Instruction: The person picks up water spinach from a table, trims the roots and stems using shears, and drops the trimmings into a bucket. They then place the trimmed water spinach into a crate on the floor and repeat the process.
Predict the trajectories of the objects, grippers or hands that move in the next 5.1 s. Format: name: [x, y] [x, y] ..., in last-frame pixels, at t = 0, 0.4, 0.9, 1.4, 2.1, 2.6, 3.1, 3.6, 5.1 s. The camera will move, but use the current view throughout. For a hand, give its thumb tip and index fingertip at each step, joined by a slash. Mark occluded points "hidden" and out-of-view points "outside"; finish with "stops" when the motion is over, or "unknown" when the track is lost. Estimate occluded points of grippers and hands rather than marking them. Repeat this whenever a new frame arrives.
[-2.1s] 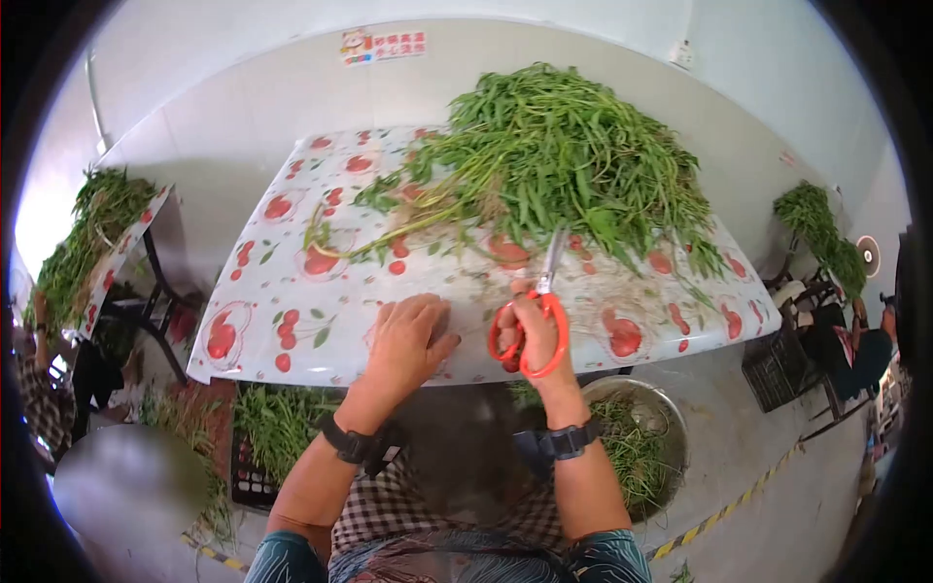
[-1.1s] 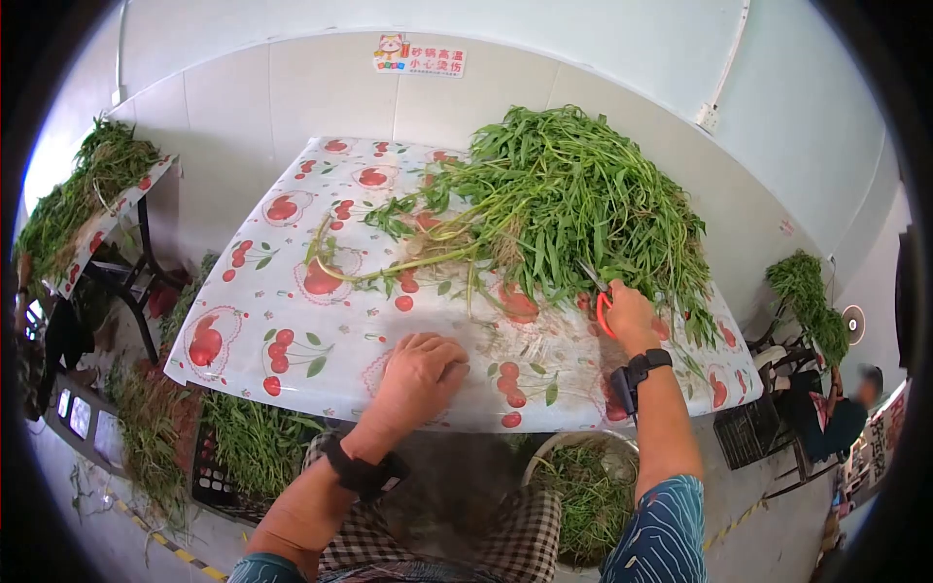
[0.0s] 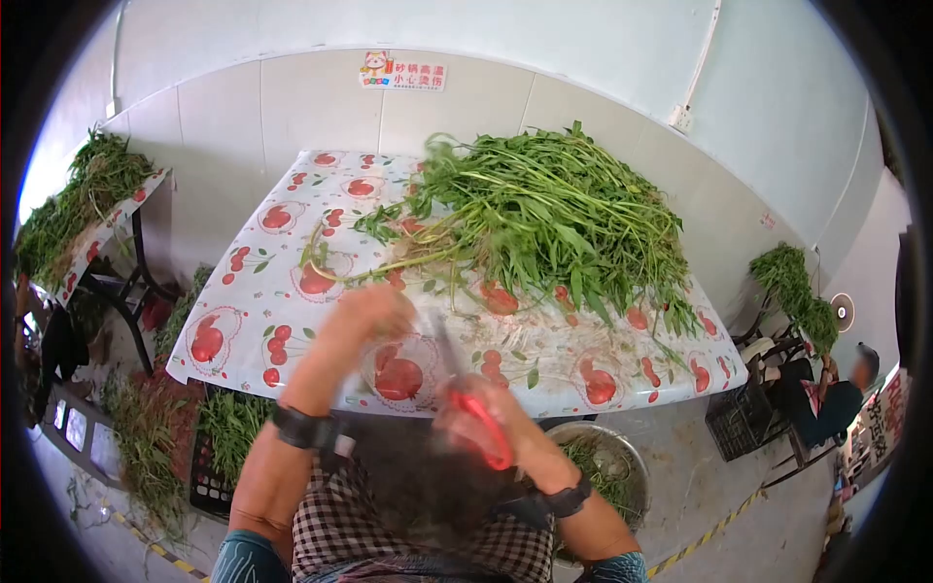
red-handled shears: [462, 398] [574, 351] [572, 281] [668, 250] [554, 315] [531, 272] [517, 317] [603, 272] [524, 374]
small bunch of water spinach stalks: [434, 255] [355, 274] [351, 309] [296, 193] [317, 215] [280, 156] [299, 156] [296, 35] [410, 160]
left hand: [409, 310]/[407, 317] [273, 307]/[272, 333] [243, 362]/[235, 379] [181, 231]/[182, 254] [229, 254]/[232, 270] [172, 158]/[180, 164] [219, 190]/[227, 198] [144, 128]/[158, 126] [269, 211]/[287, 221]
right hand: [448, 419]/[443, 392] [558, 360]/[554, 348] [565, 295]/[580, 269] [662, 231]/[670, 231] [544, 297]/[541, 284] [537, 261]/[534, 254] [508, 325]/[523, 305] [610, 275]/[612, 265] [547, 373]/[486, 366]

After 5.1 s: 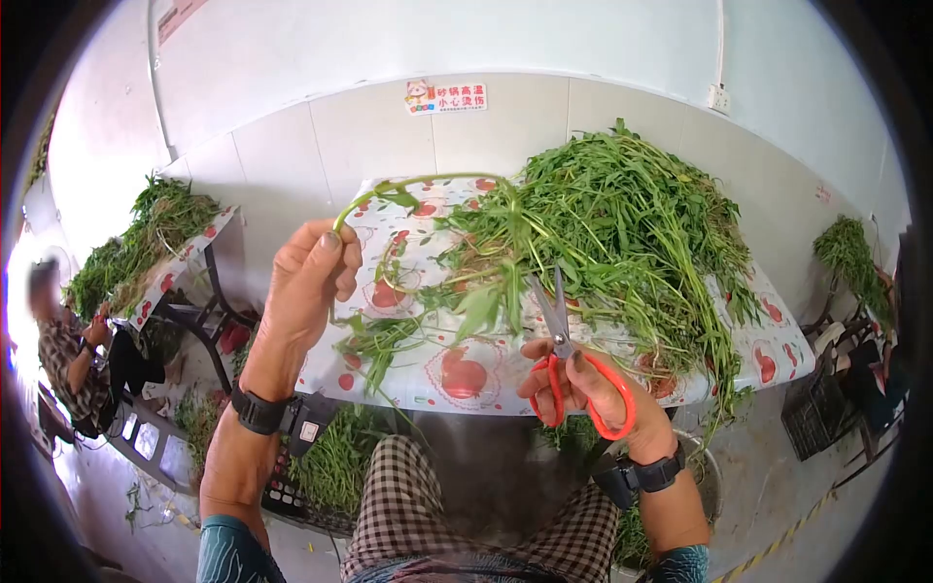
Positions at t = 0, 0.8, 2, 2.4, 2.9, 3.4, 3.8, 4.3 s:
red-handled shears: [566, 359] [535, 477] [518, 450] stops
small bunch of water spinach stalks: [445, 178] [510, 417] [468, 436] [493, 422] stops
left hand: [333, 231]/[349, 238] [429, 458]/[431, 447] [405, 475]/[415, 453] [410, 464]/[418, 453] [408, 471]/[416, 458] stops
right hand: [581, 353]/[534, 355] [525, 483]/[516, 476] [511, 450]/[500, 452] [515, 452]/[505, 444] [518, 453]/[505, 444] [516, 454]/[503, 445] [513, 454]/[500, 445] [512, 448]/[498, 443]

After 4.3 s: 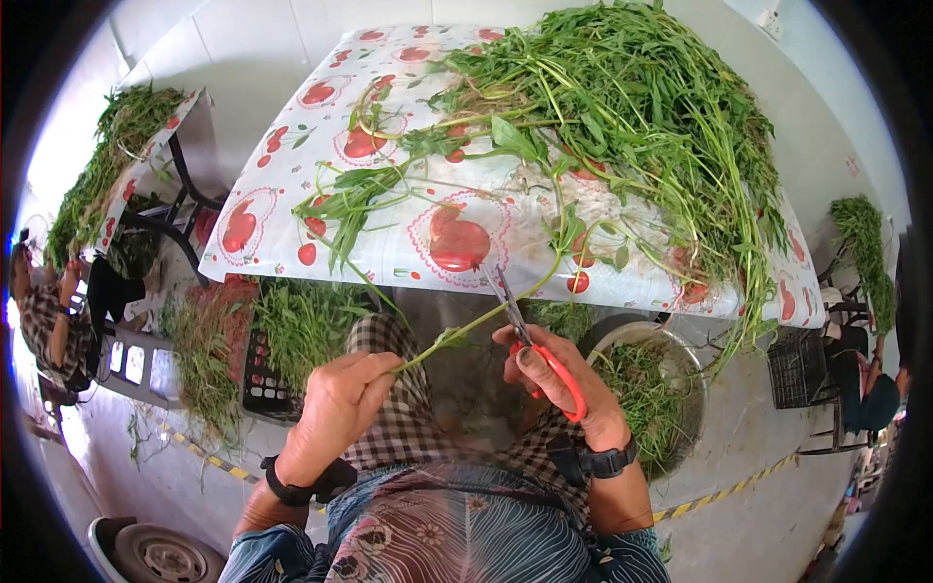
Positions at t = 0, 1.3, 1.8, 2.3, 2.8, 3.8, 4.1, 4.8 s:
red-handled shears: [529, 347] [573, 267] [527, 338] [676, 280] [550, 283] [676, 362] [669, 351] [672, 327]
small bunch of water spinach stalks: [496, 312] [450, 244] [472, 242] [434, 220] [439, 223] [525, 210] [534, 211] [523, 206]
left hand: [388, 379]/[396, 362] [448, 282]/[467, 279] [491, 290]/[511, 271] [457, 231]/[473, 227] [468, 248]/[479, 237] [548, 225]/[555, 224] [556, 218]/[568, 212] [543, 220]/[551, 214]
right hand: [527, 353]/[503, 338] [573, 284]/[583, 252] [514, 352]/[527, 309] [668, 286]/[680, 256] [560, 302]/[568, 264] [680, 361]/[639, 325] [670, 347]/[646, 336] [672, 320]/[647, 318]

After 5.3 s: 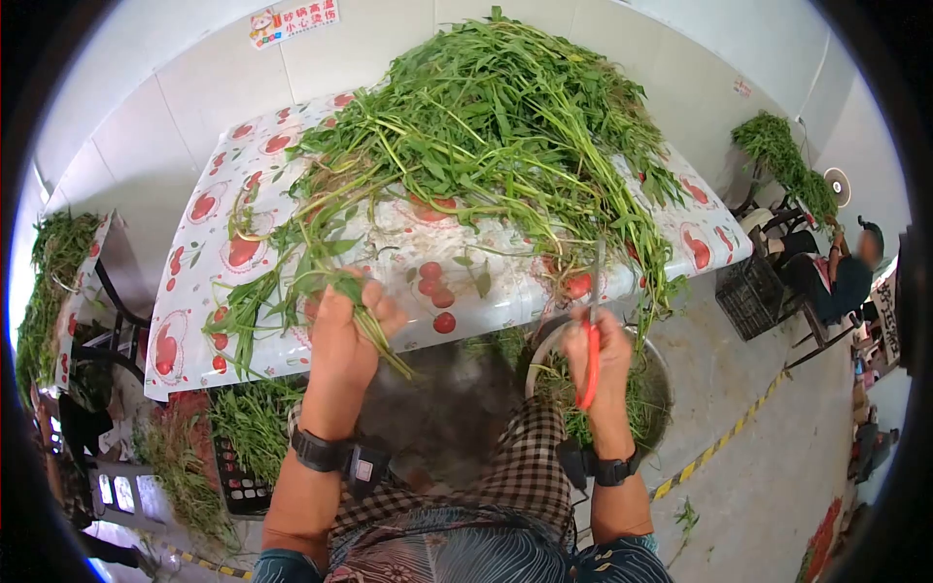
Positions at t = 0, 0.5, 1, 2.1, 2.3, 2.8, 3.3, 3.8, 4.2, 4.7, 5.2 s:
red-handled shears: [593, 324] [569, 225] [550, 216] [568, 295] [534, 371] [502, 345] [538, 332] [536, 228] [580, 200] [541, 269] [552, 261]
small bunch of water spinach stalks: [341, 280] [343, 279] [354, 275] [310, 283] [309, 282] [305, 302] [291, 296] [307, 292] [305, 278] [335, 243] [244, 201]
left hand: [342, 278]/[359, 273] [358, 288]/[375, 284] [385, 282]/[405, 281] [322, 261]/[332, 252] [319, 259]/[330, 252] [316, 287]/[329, 279] [300, 281]/[321, 271] [328, 275]/[340, 274] [338, 268]/[347, 267] [368, 210]/[384, 205] [243, 170]/[264, 154]
right hand: [565, 330]/[572, 316] [567, 232]/[577, 207] [537, 222]/[544, 187] [573, 299]/[533, 288] [542, 374]/[502, 369] [502, 340]/[483, 350] [523, 339]/[515, 329] [537, 235]/[544, 206] [547, 211]/[563, 179] [515, 286]/[502, 239] [540, 273]/[527, 235]

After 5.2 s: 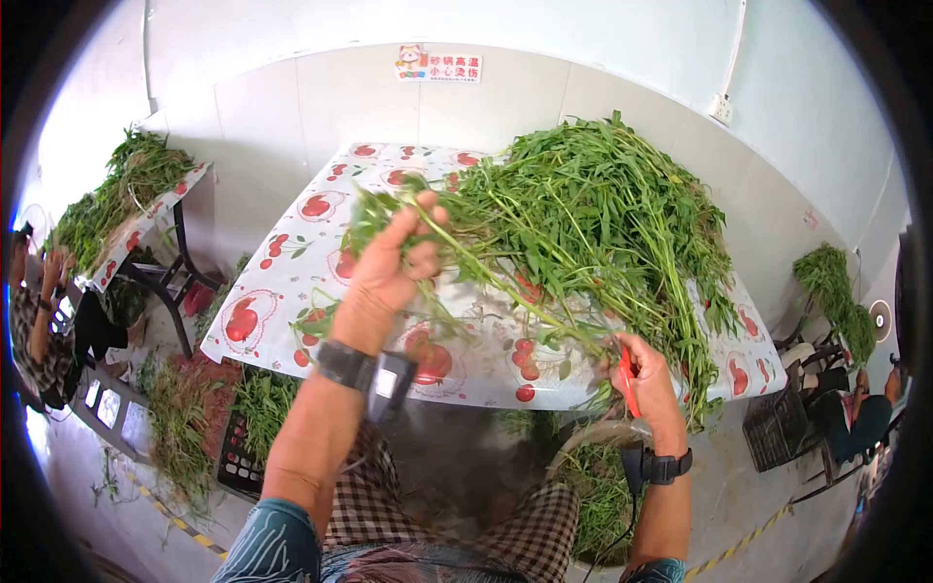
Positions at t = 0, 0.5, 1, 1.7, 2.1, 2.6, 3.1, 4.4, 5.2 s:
red-handled shears: [625, 364] [635, 333] [622, 341] [682, 344] [534, 437] [476, 430] [472, 401] [457, 400] [461, 390]
small bunch of water spinach stalks: [401, 233] [317, 272] [362, 299] [333, 307] [336, 308] [322, 323] [303, 356] [318, 327] [292, 339]
left hand: [411, 207]/[430, 200] [340, 255]/[346, 260] [386, 278]/[400, 281] [356, 310]/[348, 304] [351, 312]/[344, 308] [339, 331]/[327, 322] [348, 370]/[350, 360] [347, 374]/[364, 362] [315, 342]/[319, 324]
right hand: [613, 372]/[612, 339] [633, 335]/[637, 305] [622, 347]/[623, 320] [680, 331]/[671, 320] [541, 446]/[507, 423] [483, 437]/[452, 423] [481, 397]/[449, 396] [466, 391]/[441, 396] [479, 370]/[439, 386]

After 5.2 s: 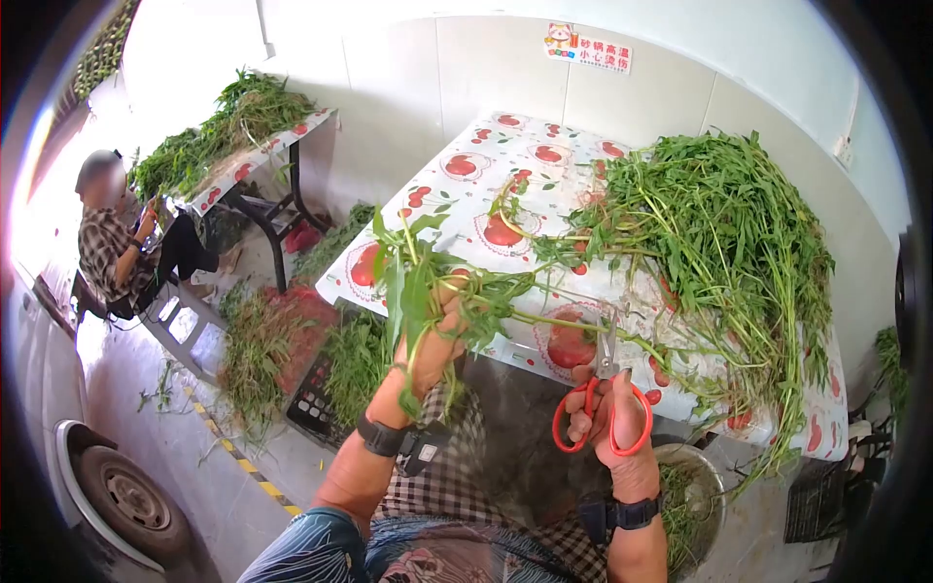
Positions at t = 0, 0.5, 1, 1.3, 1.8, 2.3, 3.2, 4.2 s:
red-handled shears: [604, 383] [661, 359] [667, 365] [663, 353] [617, 352] [620, 359] [735, 384] [734, 405]
small bunch of water spinach stalks: [440, 296] [390, 304] [472, 296] [486, 282] [486, 291] [458, 279] [597, 324] [622, 322]
left hand: [469, 304]/[473, 287] [370, 270]/[382, 285] [494, 297]/[516, 290] [509, 267]/[514, 267] [509, 283]/[518, 283] [461, 254]/[478, 255] [616, 301]/[607, 329] [650, 320]/[651, 324]
right hand: [628, 367]/[581, 375] [683, 344]/[638, 349] [687, 349]/[645, 357] [695, 345]/[636, 349] [628, 336]/[584, 350] [632, 347]/[595, 371] [738, 394]/[753, 373] [719, 399]/[744, 377]

